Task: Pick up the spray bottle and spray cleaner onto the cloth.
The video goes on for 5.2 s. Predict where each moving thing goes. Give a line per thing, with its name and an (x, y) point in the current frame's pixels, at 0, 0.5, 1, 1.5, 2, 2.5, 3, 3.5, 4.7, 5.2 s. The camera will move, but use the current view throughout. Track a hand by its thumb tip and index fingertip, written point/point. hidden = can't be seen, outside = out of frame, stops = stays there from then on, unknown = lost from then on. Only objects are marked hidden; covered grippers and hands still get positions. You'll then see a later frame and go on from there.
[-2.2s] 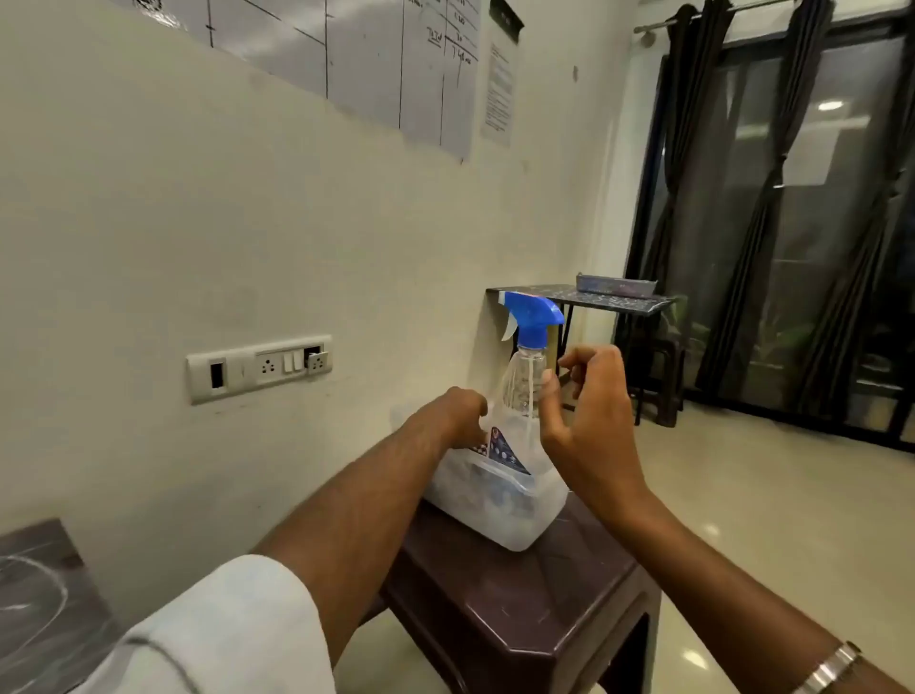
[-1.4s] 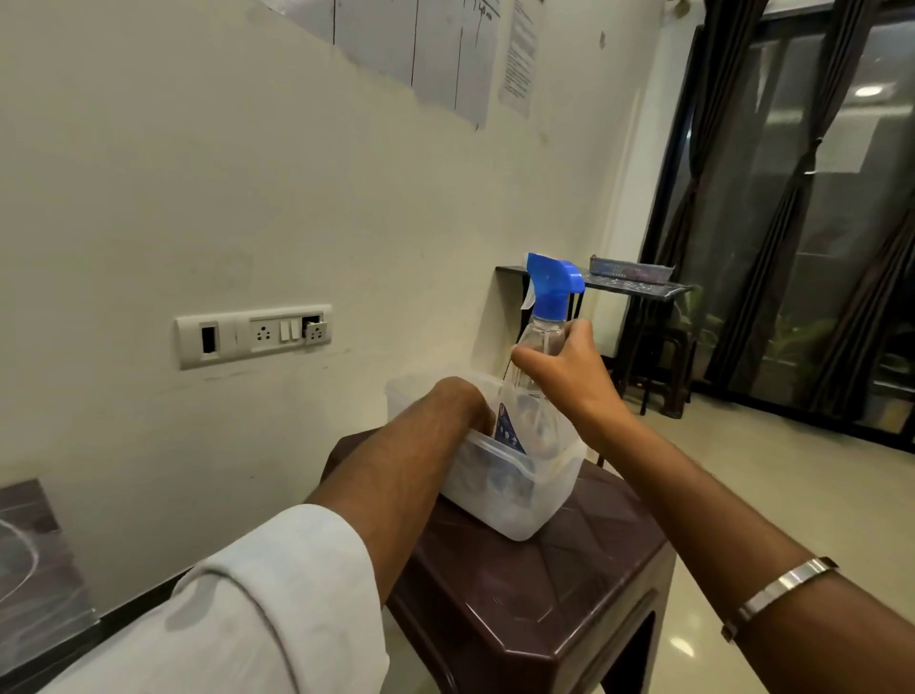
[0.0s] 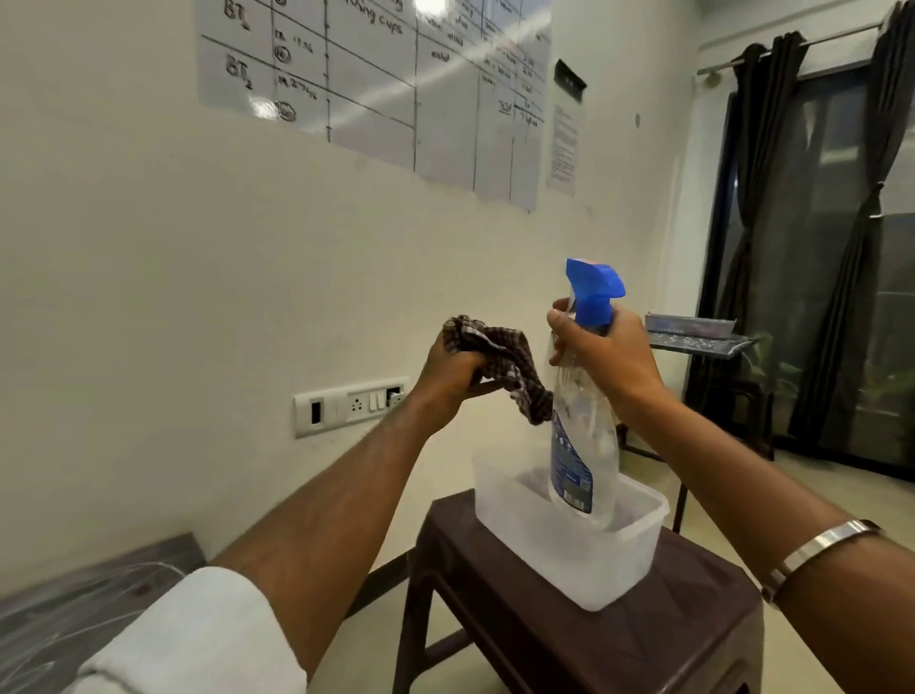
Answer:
clear spray bottle with blue nozzle: (586, 401) (435, 429) (326, 552) (304, 588) (315, 594) (326, 582) (293, 567) (244, 610) (351, 506) (553, 370)
maroon and white checkered cloth: (500, 362) (336, 376) (228, 407) (168, 416) (185, 435) (204, 440) (179, 467) (110, 463) (196, 429) (431, 355)
left hand: (492, 367)/(494, 344) (299, 336)/(340, 329) (223, 382)/(230, 356) (155, 392)/(152, 356) (174, 409)/(170, 370) (193, 418)/(194, 380) (161, 447)/(169, 410) (87, 445)/(91, 412) (179, 407)/(180, 376) (420, 335)/(415, 304)
right hand: (551, 311)/(558, 308) (377, 316)/(386, 319) (229, 419)/(255, 438) (194, 455)/(211, 484) (208, 456)/(221, 489) (222, 452)/(239, 483) (190, 449)/(214, 473) (123, 502)/(145, 522) (285, 393)/(294, 408) (529, 262)/(536, 275)

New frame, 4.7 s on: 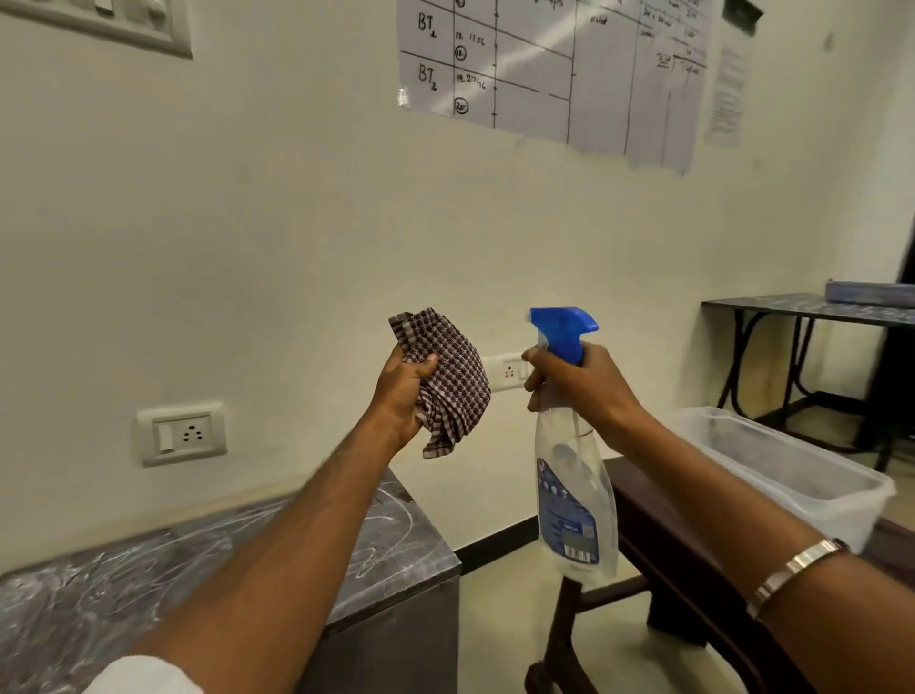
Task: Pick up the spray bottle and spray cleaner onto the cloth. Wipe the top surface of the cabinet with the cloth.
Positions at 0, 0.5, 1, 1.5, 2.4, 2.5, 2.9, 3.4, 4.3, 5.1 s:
clear spray bottle with blue nozzle: (572, 449) (779, 338) (856, 360) (789, 432) (799, 431) (799, 431) (799, 431) hidden hidden hidden
maroon and white checkered cloth: (448, 379) (642, 323) (690, 350) (643, 375) (585, 368) (555, 370) (445, 396) (395, 424) (378, 471) (368, 473)
left hand: (436, 362)/(436, 338) (633, 305)/(625, 277) (680, 332)/(671, 308) (633, 359)/(627, 335) (572, 345)/(574, 322) (542, 350)/(544, 328) (438, 373)/(442, 356) (342, 434)/(335, 411) (335, 499)/(322, 484) (334, 501)/(321, 486)
right hand: (531, 352)/(530, 365) (772, 230)/(775, 243) (862, 252)/(872, 267) (769, 349)/(777, 358) (599, 333)/(607, 330) (569, 340)/(568, 344) (449, 376)/(444, 380) (402, 415)/(401, 401) (371, 482)/(362, 462) (357, 479)/(359, 465)

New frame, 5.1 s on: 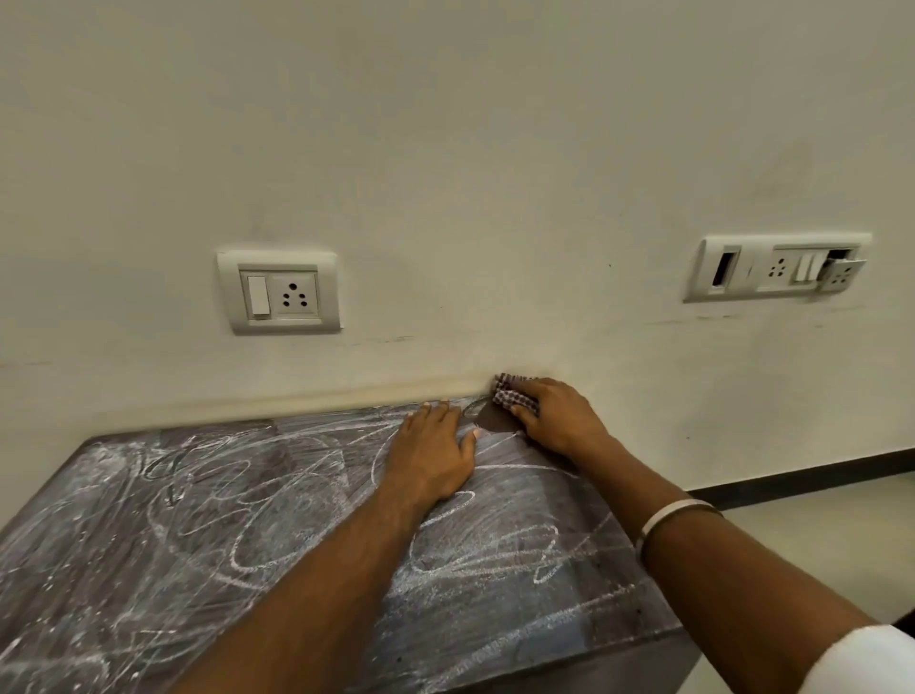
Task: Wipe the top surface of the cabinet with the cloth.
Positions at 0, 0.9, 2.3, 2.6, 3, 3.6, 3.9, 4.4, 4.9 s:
maroon and white checkered cloth: (525, 395) (536, 410) (575, 449) (561, 452) (569, 458) (577, 488) (593, 477) (599, 492) (611, 506)
left hand: (475, 429)/(456, 401) (466, 436)/(449, 408) (462, 450)/(447, 417) (465, 458)/(447, 426) (468, 464)/(449, 431) (471, 472)/(453, 441) (477, 476)/(458, 444) (469, 486)/(448, 451) (465, 494)/(445, 456)
right hand: (509, 401)/(510, 381) (522, 426)/(522, 401) (544, 474)/(536, 438) (525, 477)/(519, 441) (532, 478)/(525, 443) (541, 523)/(528, 478) (559, 499)/(550, 459) (557, 516)/(548, 473) (568, 535)/(556, 488)

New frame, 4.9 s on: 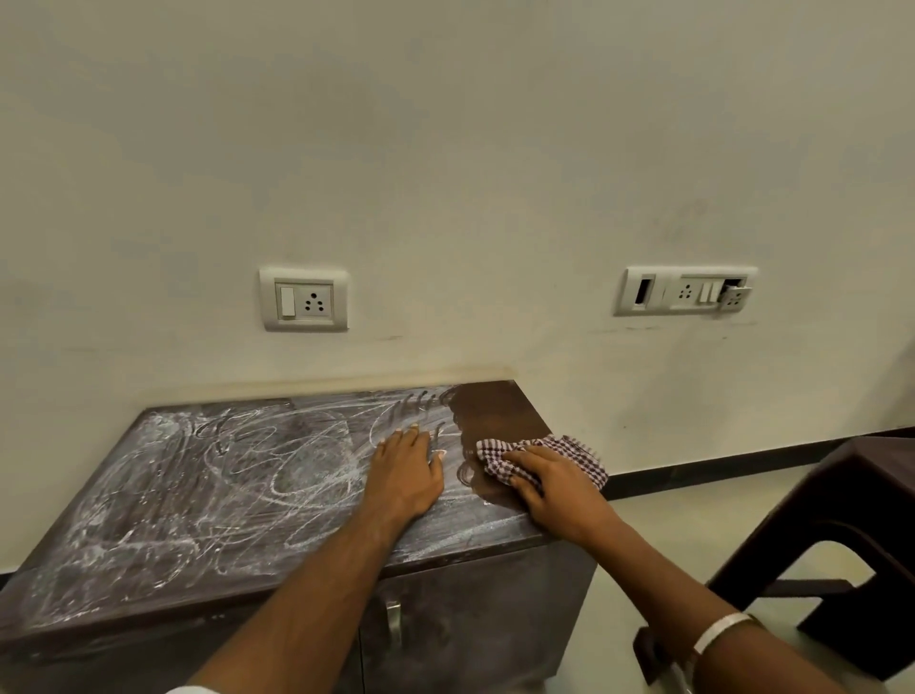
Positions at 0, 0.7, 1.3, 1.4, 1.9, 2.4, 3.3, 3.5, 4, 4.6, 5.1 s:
maroon and white checkered cloth: (542, 458) (554, 482) (559, 488) (561, 486) (541, 489) (526, 491) (509, 485) (488, 475) (475, 467) (464, 457) (462, 450)
left hand: (440, 451)/(426, 426) (445, 454)/(431, 428) (443, 455)/(427, 429) (440, 456)/(425, 430) (432, 462)/(418, 436) (425, 462)/(413, 436) (404, 458)/(392, 431) (399, 457)/(388, 430) (388, 455)/(376, 427) (388, 449)/(378, 423) (385, 447)/(375, 421)
right hand: (511, 477)/(506, 448) (535, 512)/(522, 479) (538, 519)/(526, 484) (540, 509)/(528, 475) (514, 516)/(502, 482) (499, 519)/(487, 487) (484, 515)/(471, 486) (460, 500)/(452, 472) (448, 490)/(439, 465) (437, 480)/(427, 458) (435, 470)/(428, 448)

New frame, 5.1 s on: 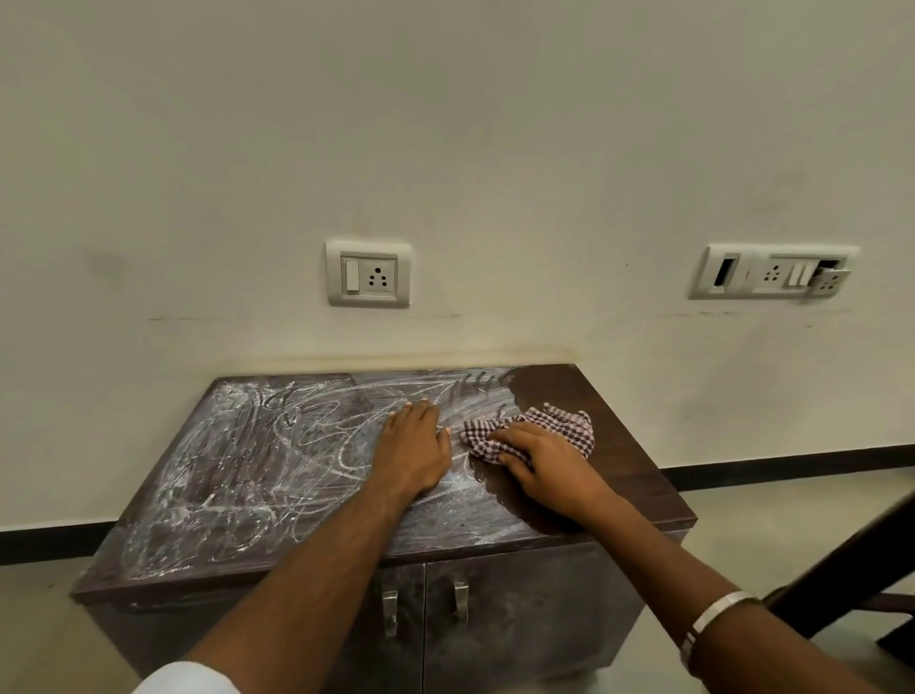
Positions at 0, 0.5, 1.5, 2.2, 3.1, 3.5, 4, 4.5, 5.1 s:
maroon and white checkered cloth: (529, 432) (522, 418) (527, 400) (515, 389) (530, 381) (523, 382) (519, 375) (518, 373) (501, 375)
left hand: (448, 425)/(436, 399) (443, 418)/(430, 394) (443, 417)/(431, 393) (443, 402)/(432, 379) (446, 395)/(434, 373) (444, 389)/(432, 368) (442, 382)/(431, 361) (445, 377)/(434, 356) (433, 386)/(423, 365)
right hand: (501, 451)/(492, 429) (495, 434)/(487, 414) (502, 413)/(495, 396) (488, 406)/(481, 386) (505, 396)/(499, 375) (504, 399)/(497, 378) (500, 392)/(495, 374) (499, 389)/(493, 372) (477, 390)/(473, 372)

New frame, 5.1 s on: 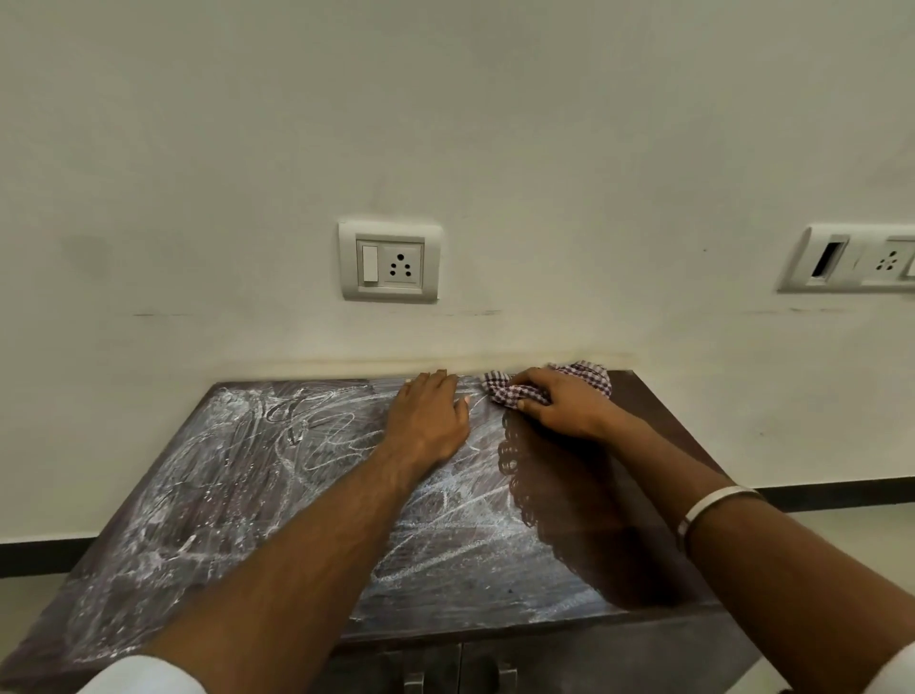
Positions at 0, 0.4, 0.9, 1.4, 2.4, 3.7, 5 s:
maroon and white checkered cloth: (546, 384) (519, 379) (516, 380) (515, 387) (520, 419) (522, 459) (558, 507)
left hand: (466, 397)/(452, 370) (446, 402)/(432, 375) (438, 404)/(423, 378) (436, 411)/(423, 385) (428, 425)/(417, 398) (421, 454)/(411, 424) (430, 468)/(419, 432)
right hand: (518, 402)/(513, 380) (483, 393)/(482, 368) (480, 392)/(477, 371) (481, 401)/(478, 377) (487, 440)/(480, 415) (484, 491)/(472, 459) (524, 546)/(502, 510)

